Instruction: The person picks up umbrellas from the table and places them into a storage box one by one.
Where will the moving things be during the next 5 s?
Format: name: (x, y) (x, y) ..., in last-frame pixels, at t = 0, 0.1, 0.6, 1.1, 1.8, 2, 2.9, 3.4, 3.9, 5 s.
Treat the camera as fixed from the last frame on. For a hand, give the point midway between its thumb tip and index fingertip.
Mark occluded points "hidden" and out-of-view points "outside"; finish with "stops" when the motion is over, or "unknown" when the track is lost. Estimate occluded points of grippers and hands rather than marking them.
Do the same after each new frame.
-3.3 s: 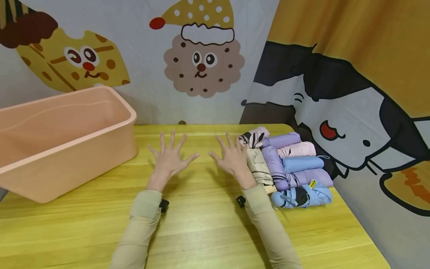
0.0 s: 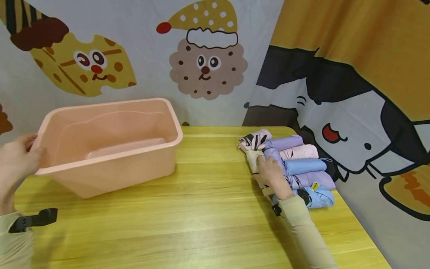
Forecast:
pink plastic storage box: (109, 147) (113, 147) (141, 151) (166, 158) (182, 166) stops
beige folded umbrella: (257, 167) (257, 167) (257, 167) (257, 167) (257, 167) (257, 167) (256, 166) (256, 164) (258, 156) (251, 117)
left hand: (33, 140) (38, 139) (73, 135) (102, 141) (121, 151) (123, 141) (125, 139) unknown
right hand: (257, 167) (257, 168) (257, 168) (257, 168) (257, 167) (257, 166) (253, 168) (255, 163) (262, 156) (257, 122)

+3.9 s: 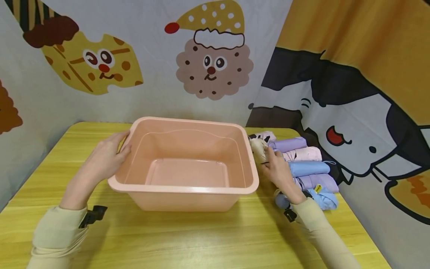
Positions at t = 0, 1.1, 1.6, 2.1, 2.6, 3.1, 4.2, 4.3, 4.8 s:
beige folded umbrella: (263, 156) (258, 117) (243, 106) (219, 106) (191, 118) (175, 129) (164, 148) (165, 151) (169, 154)
right hand: (266, 157) (263, 122) (250, 113) (222, 110) (191, 121) (175, 133) (162, 156) (162, 159) (165, 164)

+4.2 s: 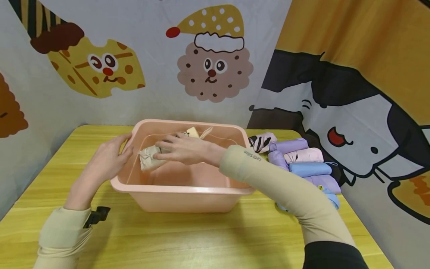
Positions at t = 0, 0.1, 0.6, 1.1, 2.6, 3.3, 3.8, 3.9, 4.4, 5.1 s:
beige folded umbrella: (165, 150) (166, 152) (171, 156) (179, 162) (188, 170) stops
right hand: (163, 158) (164, 161) (166, 166) (176, 164) (243, 120) (254, 140) (255, 144) (255, 144) (254, 144) (252, 145)

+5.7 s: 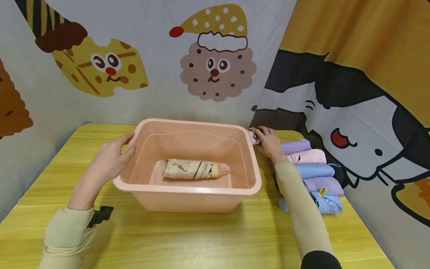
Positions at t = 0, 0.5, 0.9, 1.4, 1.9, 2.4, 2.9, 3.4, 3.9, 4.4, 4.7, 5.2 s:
pink and black folded umbrella: (262, 136) (265, 127) (269, 119) (269, 108) (255, 100) (227, 98) (192, 115) (167, 135) (161, 157) (162, 157) (165, 159) (165, 162)
right hand: (255, 136) (262, 126) (265, 118) (265, 107) (251, 100) (223, 100) (186, 119) (159, 144) (154, 171) (157, 168) (159, 171) (161, 171)

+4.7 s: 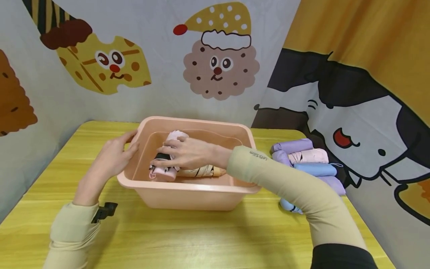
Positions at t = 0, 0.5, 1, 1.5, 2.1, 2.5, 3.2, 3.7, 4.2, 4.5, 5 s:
pink and black folded umbrella: (168, 156) (168, 160) (169, 163) (167, 168) stops
right hand: (162, 168) (164, 169) (167, 171) (166, 172) (177, 143) (202, 117) (261, 119) (279, 136) (286, 145) stops

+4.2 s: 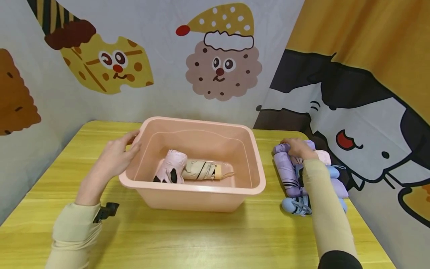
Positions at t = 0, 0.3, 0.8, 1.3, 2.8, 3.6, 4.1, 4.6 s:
lavender folded umbrella: (294, 147) (294, 147) (293, 147) (294, 146) (286, 125) (281, 116) stops
right hand: (288, 147) (289, 147) (288, 147) (286, 145) (279, 125) (271, 114) (266, 113) (260, 114)

